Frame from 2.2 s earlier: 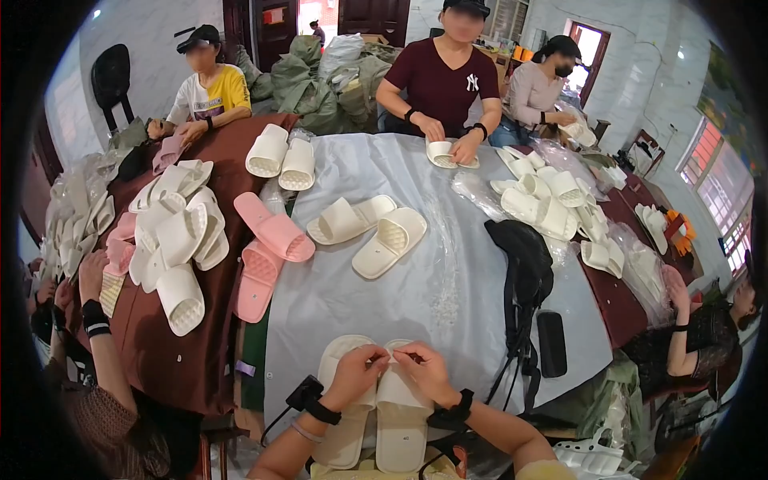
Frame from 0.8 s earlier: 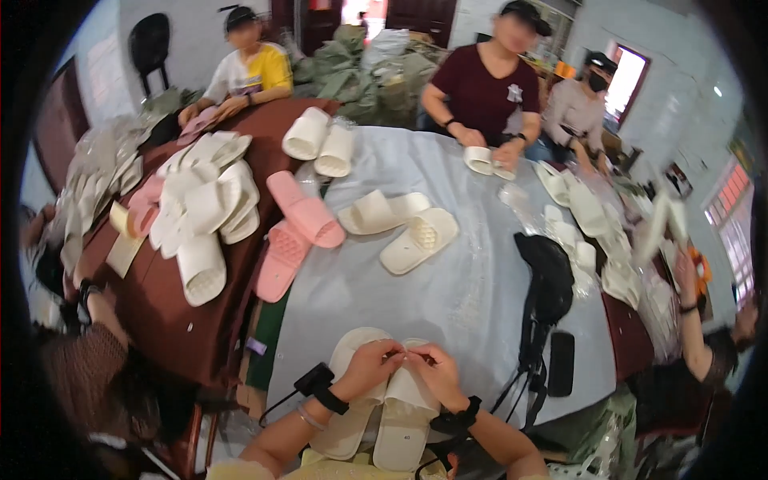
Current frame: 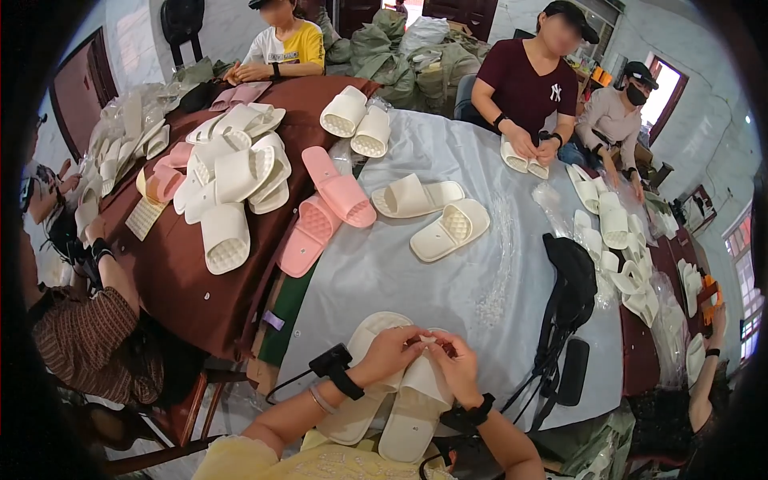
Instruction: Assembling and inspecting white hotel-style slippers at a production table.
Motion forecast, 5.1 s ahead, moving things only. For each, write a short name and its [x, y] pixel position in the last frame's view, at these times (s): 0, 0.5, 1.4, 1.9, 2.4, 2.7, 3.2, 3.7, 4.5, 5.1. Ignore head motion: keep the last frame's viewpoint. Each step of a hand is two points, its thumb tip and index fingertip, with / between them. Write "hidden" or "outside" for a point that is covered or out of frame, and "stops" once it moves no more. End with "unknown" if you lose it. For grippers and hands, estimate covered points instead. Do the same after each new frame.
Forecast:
thin clear plastic loop fastener: [427, 341] [432, 347] [427, 353] [428, 357] [430, 358] [428, 356] [426, 353] [423, 350] [421, 345] [412, 347]
left hand: [424, 345]/[427, 338] [429, 352]/[425, 345] [428, 355]/[423, 352] [428, 360]/[422, 356] [429, 359]/[423, 356] [425, 356]/[427, 350] [419, 356]/[417, 352] [422, 346]/[418, 346] [420, 345]/[417, 343] [411, 346]/[406, 336]
right hand: [431, 348]/[434, 334] [431, 356]/[446, 323] unknown

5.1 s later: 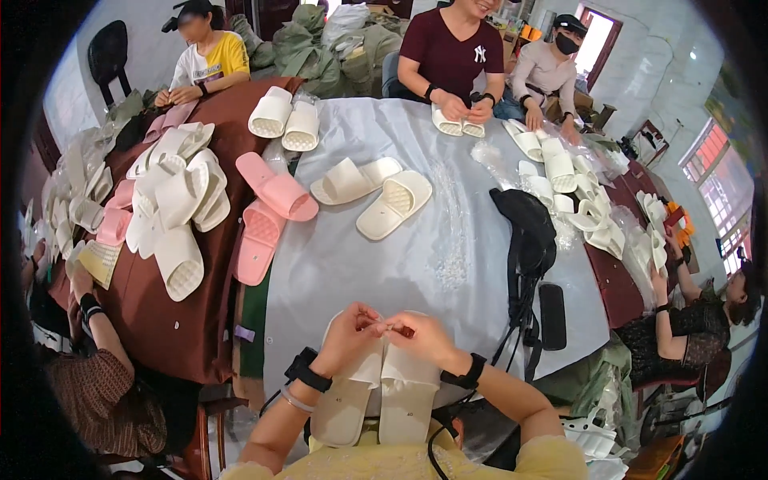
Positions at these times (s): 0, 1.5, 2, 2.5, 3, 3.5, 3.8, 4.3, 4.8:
thin clear plastic loop fastener: [383, 326] [387, 327] [386, 328] [391, 328] [389, 330] [387, 324] [392, 314] hidden hidden
left hand: [381, 326]/[374, 317] [382, 331]/[382, 330] [384, 330]/[384, 329] [387, 330]/[386, 329] [388, 330]/[385, 331] [384, 325]/[383, 327] [378, 320]/[382, 321] [376, 326]/[379, 322] [368, 371]/[356, 354]
right hand: [389, 333]/[385, 324] [395, 328]/[393, 321] [395, 330]/[392, 323] [397, 329]/[396, 325] [396, 332]/[397, 327] [398, 325]/[397, 320] [408, 314]/[405, 312] [430, 301]/[428, 300] [553, 262]/[549, 261]

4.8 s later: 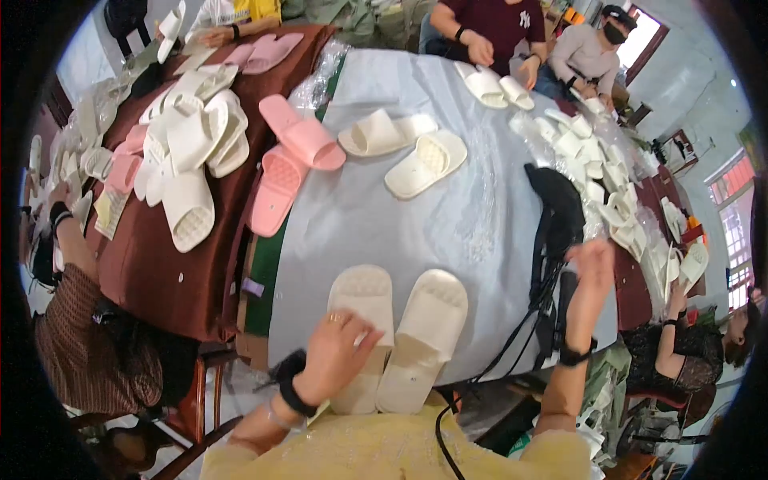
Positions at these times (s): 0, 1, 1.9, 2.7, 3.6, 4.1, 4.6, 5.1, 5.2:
white slipper: [360, 336] [372, 321] [618, 207] [605, 271] [605, 271] [605, 271] hidden hidden hidden
white slipper: [424, 336] [438, 313] [644, 205] [610, 224] stops
white slipper: [386, 133] [386, 133] [386, 133] [388, 135] [371, 301] [377, 295] stops
white slipper: [426, 164] [426, 164] [426, 164] [426, 164] [452, 293] [438, 302] stops
left hand: [380, 342]/[370, 322] [416, 337]/[402, 337] [402, 309]/[408, 273] [390, 132]/[346, 133] [370, 296]/[384, 247] [452, 331]/[462, 321] [345, 321]/[342, 318] [410, 334]/[410, 326] [408, 329]/[409, 320]
right hand: [589, 255]/[584, 252] [418, 348]/[422, 321] [658, 218]/[656, 224] [452, 180]/[464, 184] [474, 276]/[491, 281] [469, 300]/[456, 297] [492, 311]/[476, 309] [435, 353]/[425, 355] [436, 352]/[426, 356]

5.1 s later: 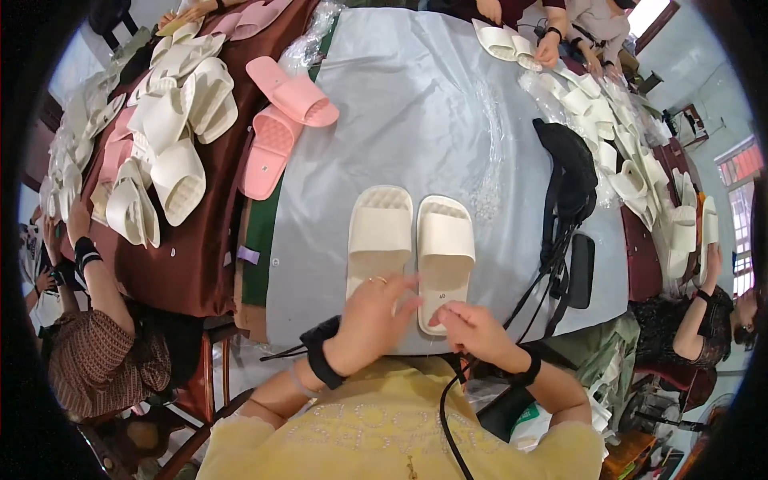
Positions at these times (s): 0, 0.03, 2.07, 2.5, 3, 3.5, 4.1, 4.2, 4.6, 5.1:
thin clear plastic loop fastener: hidden hidden hidden hidden hidden hidden [474, 179] [482, 187] [456, 203] [454, 185]
left hand: [416, 296]/[416, 288] [414, 291]/[415, 281] [393, 192]/[391, 175] [395, 271]/[395, 263] [374, 254]/[388, 255] [375, 253]/[387, 247] [381, 252]/[384, 251] stops
right hand: [443, 317]/[433, 318] [444, 316]/[434, 320] [399, 283]/[402, 276] [408, 278]/[402, 268] [465, 189]/[468, 186] [459, 201]/[470, 206] [477, 178]/[481, 181] [482, 186]/[487, 191] [462, 201]/[471, 214] [464, 178]/[462, 181]

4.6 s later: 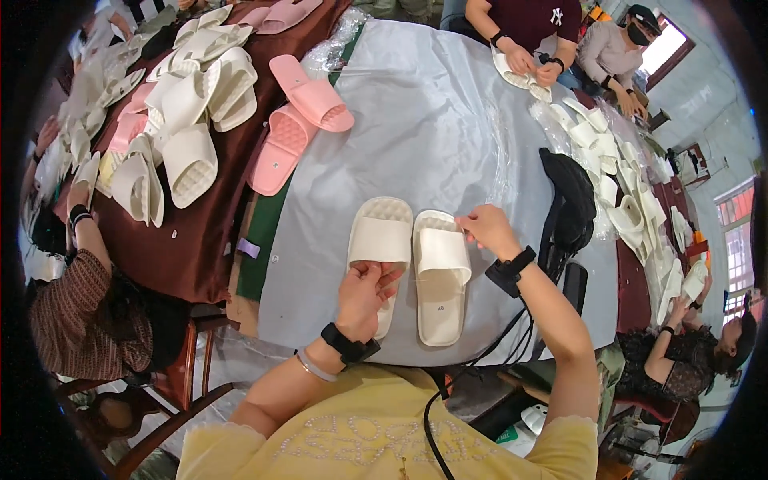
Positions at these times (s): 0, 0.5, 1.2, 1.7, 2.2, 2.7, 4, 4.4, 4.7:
white slipper: [378, 258] [371, 258] [372, 271] [372, 272] [376, 300] stops
thin clear plastic loop fastener: [455, 221] [455, 204] [394, 228] [402, 219] [419, 220] [412, 228] [406, 238] [405, 231] [396, 237]
left hand: [377, 262]/[381, 262] [381, 263]/[385, 261] [388, 254]/[395, 251] [385, 283]/[392, 283] [417, 226]/[415, 223] [392, 216]/[395, 212] [398, 227]/[400, 229] [395, 229]/[399, 225] [391, 236]/[391, 233]
right hand: [461, 220]/[468, 233] [465, 197]/[463, 201] [403, 238]/[393, 233] [406, 222]/[408, 219] [426, 214]/[425, 213] [446, 208]/[433, 221] [420, 240]/[415, 231] [415, 236]/[411, 228] [403, 241]/[404, 235]

